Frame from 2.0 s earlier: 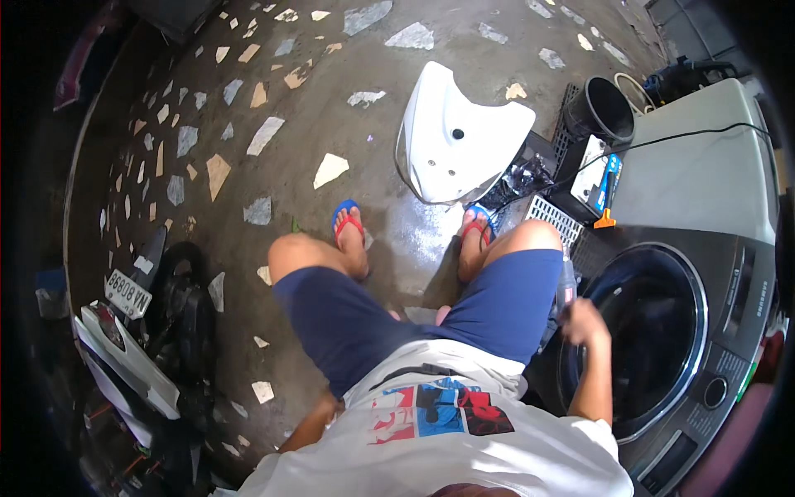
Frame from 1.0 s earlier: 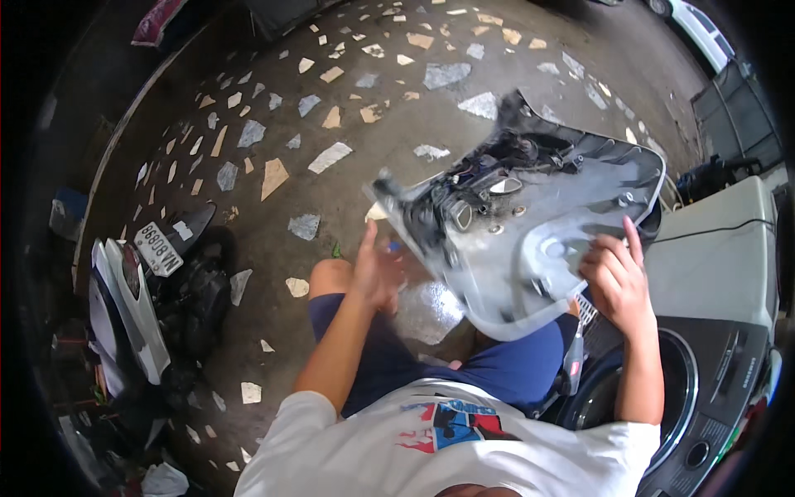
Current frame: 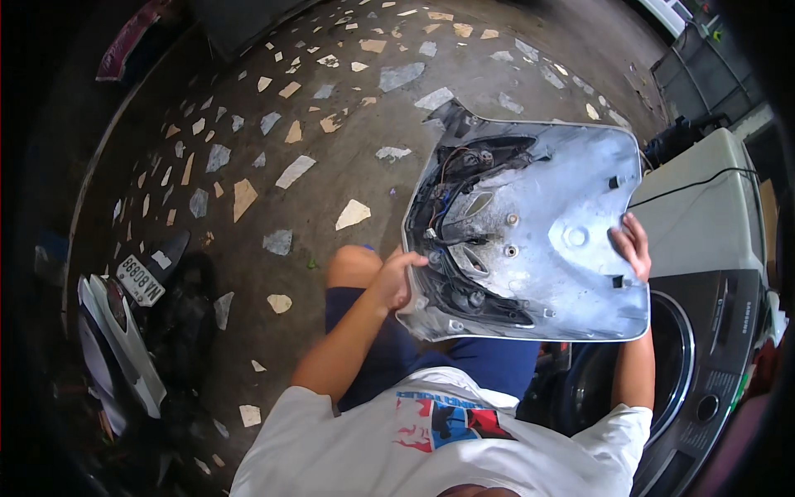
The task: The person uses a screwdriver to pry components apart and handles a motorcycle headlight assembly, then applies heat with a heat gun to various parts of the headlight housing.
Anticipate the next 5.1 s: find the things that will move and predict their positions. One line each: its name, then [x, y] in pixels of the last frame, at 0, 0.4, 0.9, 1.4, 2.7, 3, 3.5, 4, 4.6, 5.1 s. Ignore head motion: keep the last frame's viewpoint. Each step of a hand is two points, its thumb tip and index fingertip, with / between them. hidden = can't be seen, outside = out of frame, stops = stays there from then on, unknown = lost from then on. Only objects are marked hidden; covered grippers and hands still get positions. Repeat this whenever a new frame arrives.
white motorcycle front fairing with headlight assembly: [522, 232] [500, 225] [479, 210] [431, 213] [417, 201] [420, 203] [423, 188] [419, 162] [413, 150] [421, 167]
left hand: [423, 264]/[435, 243] [434, 274]/[427, 239] [374, 211]/[376, 216] [327, 169]/[323, 172] [328, 164]/[320, 179] [331, 165]/[319, 180] [330, 154]/[320, 152] [358, 127]/[347, 137] [331, 117]/[322, 134] [325, 138]/[317, 157]
right hand: [611, 246]/[615, 227] [600, 302]/[587, 284] [553, 295]/[575, 285] [655, 429]/[658, 428] [424, 436]/[426, 436] [421, 436]/[423, 437] [469, 479]/[475, 479] [441, 468]/[447, 471] [443, 473]/[452, 476] [432, 402]/[429, 401]

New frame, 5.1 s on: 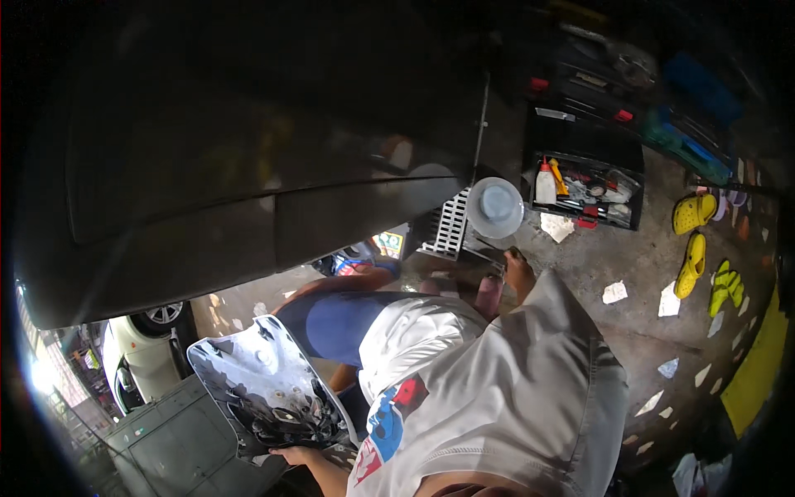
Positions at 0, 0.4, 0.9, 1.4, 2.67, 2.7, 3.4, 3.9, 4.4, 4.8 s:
white motorcycle front fairing with headlight assembly: [270, 388] [269, 387] [289, 386] [314, 375] [270, 329] [268, 327] [294, 372] [290, 393] stops
long screwdriver with translucent dark handle: [497, 256] [499, 245] [456, 237] [488, 243] hidden hidden [235, 393] [232, 419] [232, 428] [229, 430]
left hand: [269, 452]/[289, 442] [269, 451]/[287, 444] [279, 455]/[293, 448] [300, 447]/[311, 441] unknown
right hand: [505, 266]/[508, 265] [510, 254]/[511, 252] [440, 248]/[450, 242] [471, 249]/[483, 244] [347, 285]/[309, 264] [326, 294]/[282, 276] [225, 391]/[215, 375] [226, 416]/[219, 406] [226, 425]/[220, 415] [223, 426]/[217, 416]

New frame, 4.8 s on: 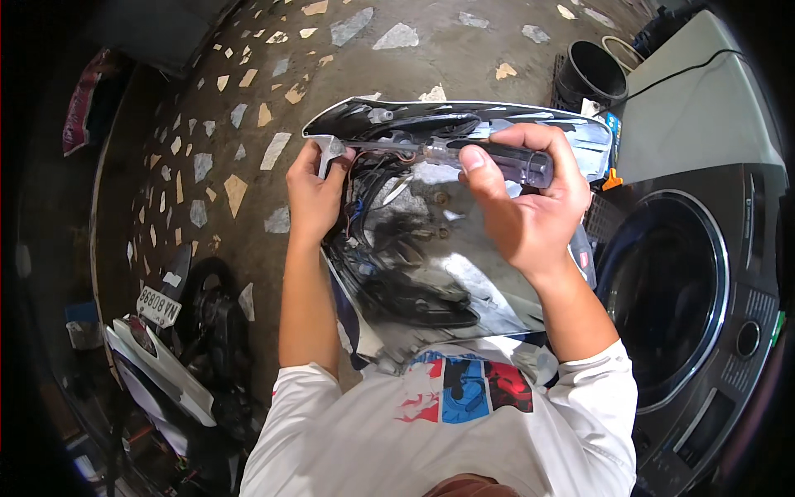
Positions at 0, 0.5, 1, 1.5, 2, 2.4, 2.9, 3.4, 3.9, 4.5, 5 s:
white motorcycle front fairing with headlight assembly: [445, 230] [453, 229] [455, 231] [454, 233] [454, 234] [456, 236] [461, 234] [463, 231] [478, 240] [625, 260] [625, 260]
long screwdriver with translucent dark handle: [447, 153] [439, 119] [444, 109] [457, 114] [455, 117] [452, 118] [470, 116] [484, 140] [521, 168] [641, 329] [610, 310]
left hand: [349, 152]/[343, 146] [357, 149]/[351, 145] [345, 156]/[347, 136] [347, 151]/[344, 137] [345, 153]/[340, 134] [343, 156]/[321, 130] [338, 159]/[349, 147] [338, 156]/[333, 137] [344, 167]/[345, 153] [518, 303]/[526, 294] [536, 299]/[555, 268]
right hand: [471, 153]/[497, 142] [466, 125]/[480, 106] [443, 115]/[462, 82] [482, 100]/[484, 66] [508, 124]/[491, 66] [482, 112]/[487, 82] [503, 129]/[506, 105] [523, 169]/[528, 153] [538, 191]/[549, 182] [619, 344]/[643, 308] [597, 303]/[599, 304]

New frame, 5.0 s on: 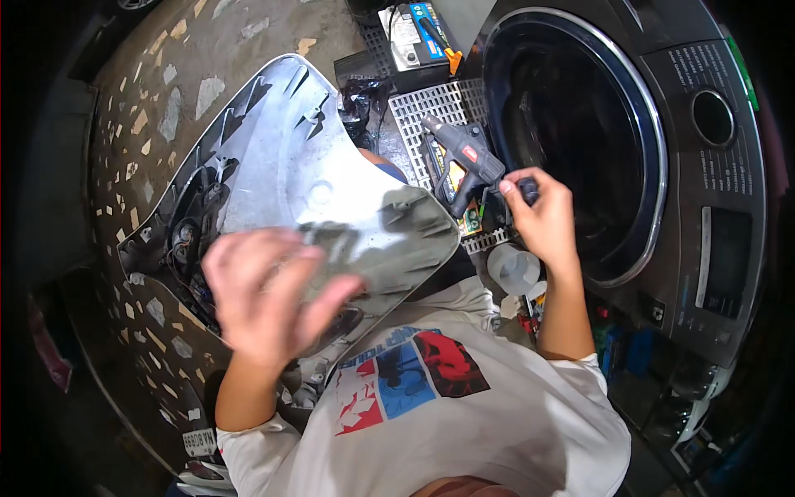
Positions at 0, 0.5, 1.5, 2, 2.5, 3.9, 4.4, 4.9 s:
white motorcycle front fairing with headlight assembly: [292, 211] [292, 211] [242, 278] [247, 270] [252, 264] [246, 267] [281, 250] [291, 242]
long screwdriver with translucent dark handle: [522, 191] [499, 211] [220, 153] [247, 136] [271, 104] [230, 119] [242, 96] [256, 113]
left hand: [347, 282]/[307, 255] [141, 292]/[126, 304] [174, 263]/[162, 258] [173, 260]/[167, 257] [173, 259]/[166, 256] [173, 267]/[128, 277] [234, 182]/[220, 172] [230, 184]/[222, 171]
right hand: [499, 195]/[504, 194] [493, 212]/[500, 206] [245, 108]/[273, 52] [266, 87]/[289, 57] [287, 48]/[303, 42] [246, 93]/[247, 72] [249, 76]/[258, 51] [279, 89]/[273, 53]

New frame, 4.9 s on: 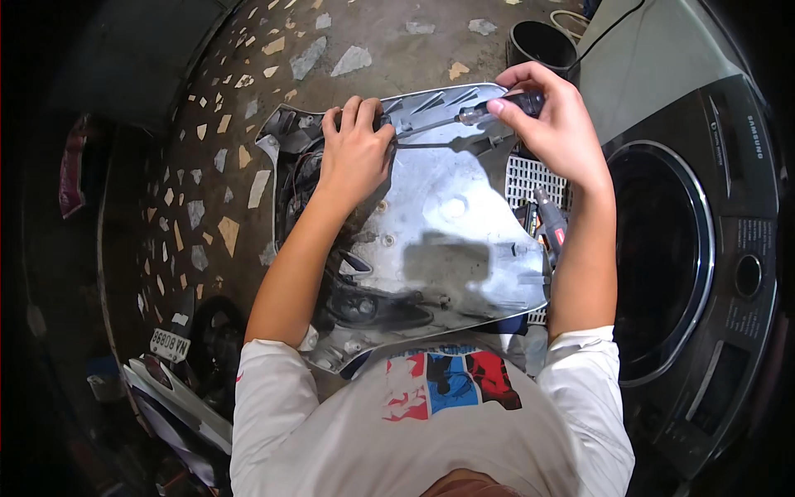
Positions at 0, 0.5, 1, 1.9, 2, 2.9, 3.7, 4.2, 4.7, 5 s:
white motorcycle front fairing with headlight assembly: [407, 226] [410, 204] [410, 204] [410, 204] [410, 204] [405, 221] [398, 220] stops
long screwdriver with translucent dark handle: [466, 116] [640, 175] [689, 234] [565, 271] [546, 284] [628, 205] [383, 333] [384, 331] [392, 326] [393, 344]
left hand: [385, 149]/[386, 135] [450, 156]/[447, 147] [486, 221]/[492, 206] [532, 297]/[523, 270] [547, 390]/[483, 369] [314, 310]/[300, 280] [329, 319]/[306, 280] [324, 319]/[305, 279] stops
right hand: [496, 112]/[502, 83] [748, 206]/[741, 193] [779, 242]/[766, 246] [557, 269]/[560, 265] [542, 289]/[546, 286] [697, 246]/[714, 189] [402, 370]/[418, 336] [402, 367]/[422, 334] [417, 358]/[440, 324] [418, 383]/[432, 358]

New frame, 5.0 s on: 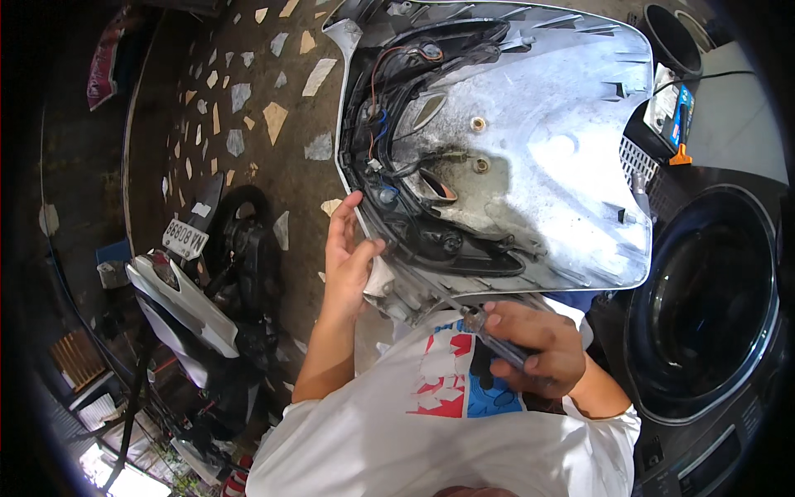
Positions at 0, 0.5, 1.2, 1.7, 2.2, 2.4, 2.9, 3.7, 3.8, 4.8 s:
white motorcycle front fairing with headlight assembly: [494, 152] [495, 153] [493, 145] [502, 129] [506, 126] [506, 132] [503, 135] [502, 140] stops
long screwdriver with translucent dark handle: [475, 322] [481, 317] [455, 304] [481, 295] [468, 288] [479, 277] [498, 294] [477, 301] [475, 306] [480, 297]
left hand: [378, 249]/[362, 195] [380, 247]/[361, 194] [389, 245]/[368, 193] [393, 233]/[372, 183] [396, 231]/[375, 183] [396, 231]/[376, 182] [402, 237]/[375, 186] [393, 238]/[385, 195] [394, 239]/[387, 199] [399, 236]/[407, 233]
right hand: [486, 372]/[523, 360] [488, 365]/[539, 351] [487, 360]/[477, 338] [508, 342]/[493, 328] [497, 327]/[484, 287] [493, 293]/[512, 318] [516, 333]/[515, 306] [514, 352]/[512, 309] [506, 353]/[502, 311] [508, 341]/[513, 319]

